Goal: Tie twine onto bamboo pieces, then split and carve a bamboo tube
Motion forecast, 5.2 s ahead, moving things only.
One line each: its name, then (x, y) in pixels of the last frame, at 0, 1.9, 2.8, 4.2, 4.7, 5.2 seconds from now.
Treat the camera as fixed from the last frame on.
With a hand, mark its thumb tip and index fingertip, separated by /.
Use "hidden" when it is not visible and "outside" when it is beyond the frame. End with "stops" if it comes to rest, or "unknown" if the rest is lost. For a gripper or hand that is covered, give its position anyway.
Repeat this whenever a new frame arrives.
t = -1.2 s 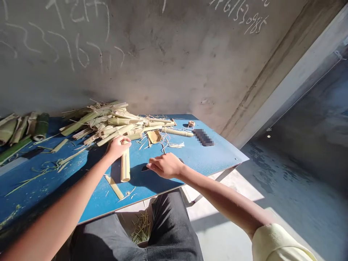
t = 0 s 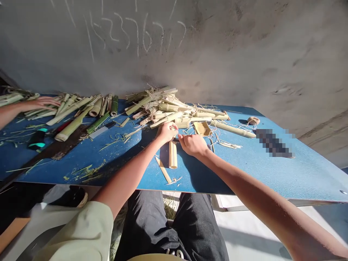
blue and black utility knife: (182, 140) (181, 138) (190, 171) hidden (190, 161) (182, 140)
right hand: (178, 137)/(183, 144) (179, 135)/(184, 143) (184, 164)/(191, 170) unknown

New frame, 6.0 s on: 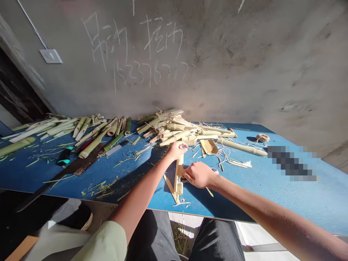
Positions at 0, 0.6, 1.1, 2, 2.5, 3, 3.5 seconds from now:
blue and black utility knife: (188, 177) (188, 157) (188, 158) (187, 159) (193, 166) (188, 161) (186, 163)
left hand: (186, 150)/(188, 149) (187, 150)/(188, 150) (191, 150)/(183, 155) stops
right hand: (184, 171)/(193, 177) (184, 153)/(191, 161) unknown

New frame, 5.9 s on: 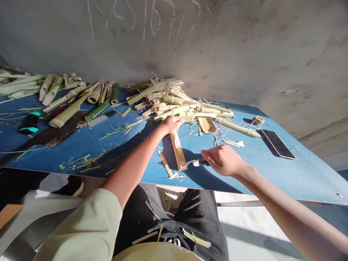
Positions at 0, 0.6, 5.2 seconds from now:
short pale bamboo tube: (177, 148) (172, 149) (171, 151)
blue and black utility knife: (206, 162) (196, 141) (214, 143)
right hand: (200, 152)/(211, 165) (192, 142)/(196, 142) (211, 192)/(199, 185)

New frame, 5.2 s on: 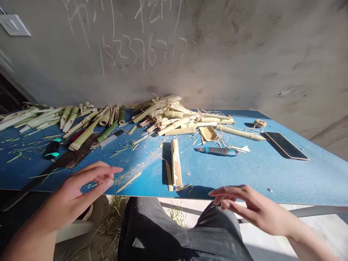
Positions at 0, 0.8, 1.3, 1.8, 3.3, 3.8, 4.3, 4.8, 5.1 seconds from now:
blue and black utility knife: (216, 151) (209, 147) (200, 154) (196, 153) (189, 154) (190, 152) (189, 152) stops
right hand: (220, 201)/(208, 195) (203, 152)/(201, 151) (197, 154)/(194, 155) (194, 153)/(195, 155) (187, 155)/(191, 156) (190, 153)/(195, 152) (189, 154)/(194, 154) (189, 156)/(193, 155) (186, 155)/(190, 154)

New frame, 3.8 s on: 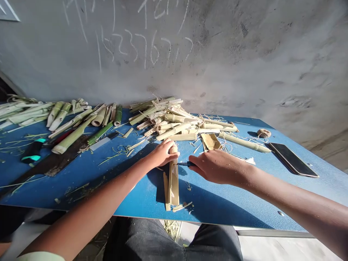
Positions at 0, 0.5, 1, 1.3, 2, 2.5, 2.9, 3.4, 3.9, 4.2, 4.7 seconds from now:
blue and black utility knife: (192, 164) (190, 164) (189, 167) (189, 165) (191, 179) (190, 182) (189, 173) (187, 188) (190, 166) stops
left hand: (180, 155)/(174, 152) (177, 154)/(172, 153) (179, 154)/(174, 154) (176, 153)/(171, 153) (177, 152)/(177, 152) (177, 149)/(178, 152) stops
right hand: (192, 164)/(197, 164) (190, 166)/(195, 165) (190, 167)/(195, 166) (186, 167)/(191, 165) (188, 182)/(190, 176) (189, 185)/(190, 179) (187, 175)/(187, 168) (186, 188)/(186, 181) (188, 164)/(189, 162) (186, 163)/(190, 163) (184, 165)/(187, 165)

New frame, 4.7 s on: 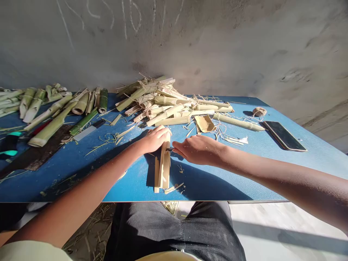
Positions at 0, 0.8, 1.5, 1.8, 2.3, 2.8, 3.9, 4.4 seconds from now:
short pale bamboo tube: (165, 160) (162, 160) (163, 157) (164, 161) (165, 162) (164, 161) hidden (166, 168)
blue and black utility knife: (178, 150) (173, 153) (200, 123) (181, 148) (174, 150) (172, 148) (176, 151) (175, 151)
left hand: (166, 133)/(170, 137) (162, 134)/(166, 136) (163, 132)/(166, 134) (167, 133)/(163, 138) stops
right hand: (175, 149)/(179, 148) (164, 160)/(177, 160) (189, 130)/(197, 132) (178, 152)/(180, 150) (173, 151)/(176, 151) (169, 152)/(172, 148) (173, 153)/(178, 151) (172, 154)/(177, 152)

